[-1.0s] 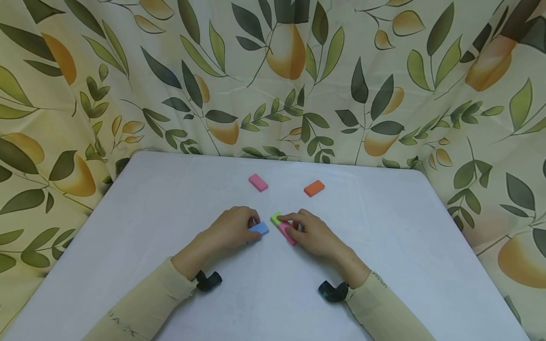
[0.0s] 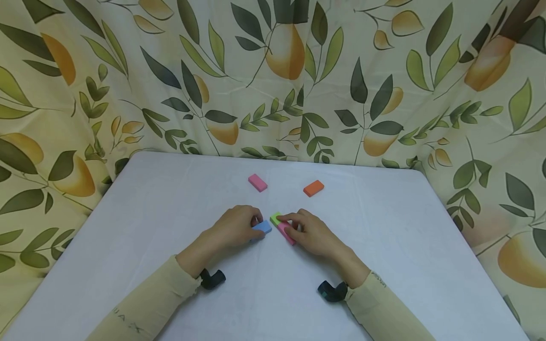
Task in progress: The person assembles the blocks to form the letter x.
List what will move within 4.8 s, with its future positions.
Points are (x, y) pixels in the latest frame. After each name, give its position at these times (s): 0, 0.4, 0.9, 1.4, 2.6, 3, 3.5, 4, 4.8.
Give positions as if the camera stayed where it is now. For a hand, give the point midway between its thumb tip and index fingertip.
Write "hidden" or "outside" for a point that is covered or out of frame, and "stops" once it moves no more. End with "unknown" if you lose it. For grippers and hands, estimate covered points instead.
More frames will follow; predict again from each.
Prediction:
left hand: (273, 229) (274, 228) (275, 228) (276, 227) (278, 225) (280, 225) (281, 224) (281, 219) (283, 219)

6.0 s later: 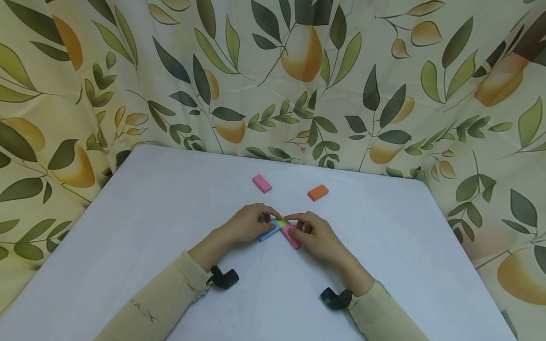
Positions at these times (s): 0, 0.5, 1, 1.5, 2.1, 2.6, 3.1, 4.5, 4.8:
right hand: (297, 225) (300, 222) (303, 218) (307, 215) (310, 210) (315, 205) (319, 201) (327, 192) (328, 192)

